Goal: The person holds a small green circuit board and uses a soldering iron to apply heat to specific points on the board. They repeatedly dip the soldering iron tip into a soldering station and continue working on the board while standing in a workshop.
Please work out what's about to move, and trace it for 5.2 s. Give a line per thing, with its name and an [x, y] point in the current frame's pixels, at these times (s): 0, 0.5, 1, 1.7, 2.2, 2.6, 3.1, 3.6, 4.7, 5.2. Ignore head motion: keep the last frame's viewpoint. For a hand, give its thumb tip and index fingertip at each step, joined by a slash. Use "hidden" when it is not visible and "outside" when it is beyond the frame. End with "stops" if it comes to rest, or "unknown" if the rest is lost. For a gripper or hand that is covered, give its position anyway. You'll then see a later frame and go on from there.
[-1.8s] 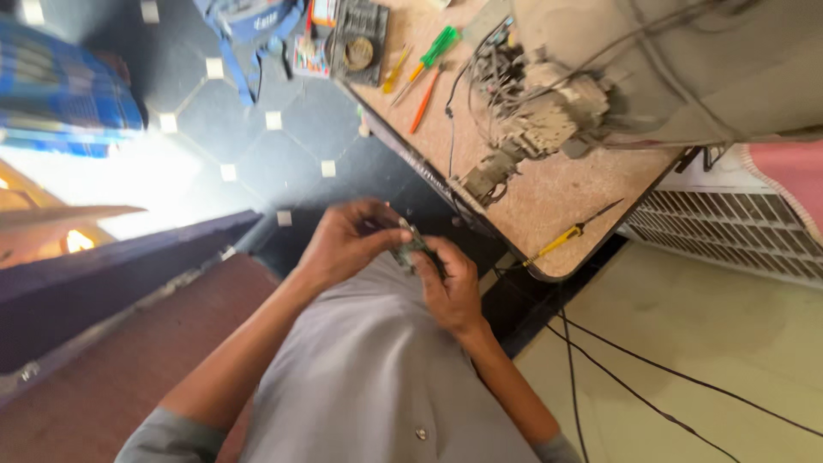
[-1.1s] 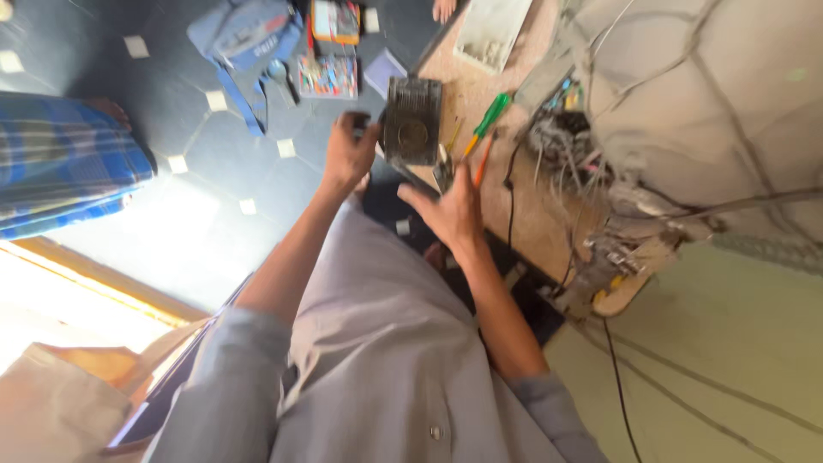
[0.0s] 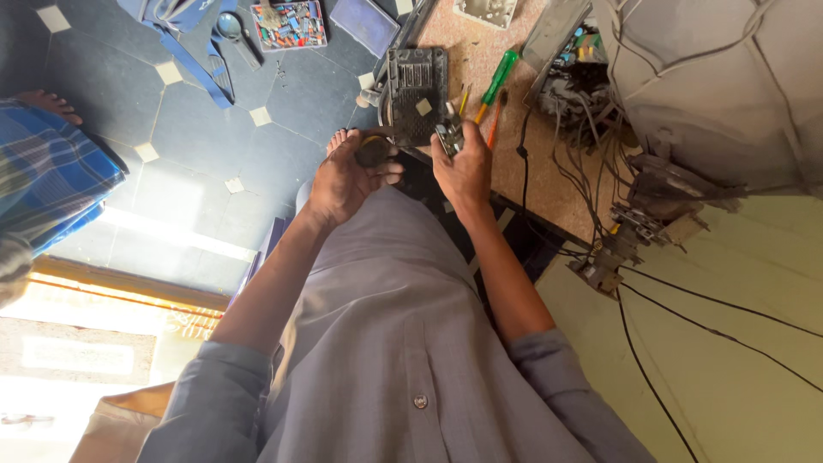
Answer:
small green circuit board: [449, 139] [437, 124] [500, 203] [406, 148] [350, 151] [379, 182] [369, 179] [373, 184] stops
small round metal tin: [374, 152] [390, 97] [519, 48] [480, 70] stops
small grey metal cover: hidden hidden hidden hidden [423, 158] [422, 180] [424, 184] [424, 179] [437, 182] [431, 186]
left hand: [353, 129]/[386, 133] [387, 73]/[401, 81] [521, 65]/[528, 53] [400, 175]/[397, 121] [302, 141]/[331, 101] [401, 180]/[401, 130] [407, 181]/[391, 136] [406, 191]/[401, 144] [424, 196]/[411, 155] [408, 187]/[405, 154]
right hand: [432, 135]/[448, 125] [423, 134]/[444, 112] [485, 194]/[498, 194] [402, 167]/[424, 114] [411, 171]/[420, 141] [424, 192]/[428, 162] [424, 193]/[432, 168] [424, 191]/[437, 164] [442, 195]/[443, 171] [435, 198]/[437, 167]

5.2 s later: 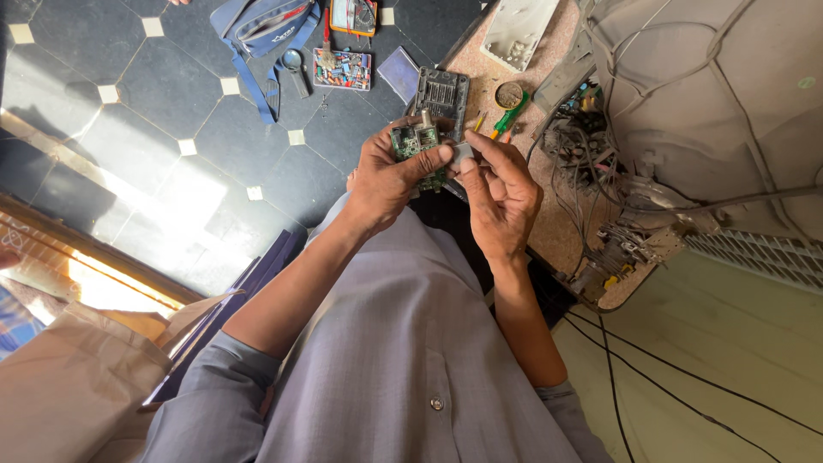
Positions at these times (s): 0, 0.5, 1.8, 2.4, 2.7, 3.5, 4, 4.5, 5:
small green circuit board: [417, 147] [412, 150] [431, 140] [427, 148] [413, 134] [435, 178] [441, 181] [386, 114] [395, 103]
left hand: [443, 151]/[445, 126] [443, 160]/[443, 133] [421, 151]/[454, 116] [425, 162]/[450, 116] [419, 143]/[426, 121] [427, 153]/[433, 142] [443, 175]/[445, 167] [386, 88]/[389, 86] [397, 83]/[402, 85]
right hand: [464, 165]/[471, 136] [456, 166]/[464, 135] [438, 151]/[458, 128] [435, 153]/[451, 131] [431, 145]/[441, 122] [451, 150]/[440, 134] [456, 167]/[446, 152] [477, 135]/[487, 127] [465, 111]/[474, 114]

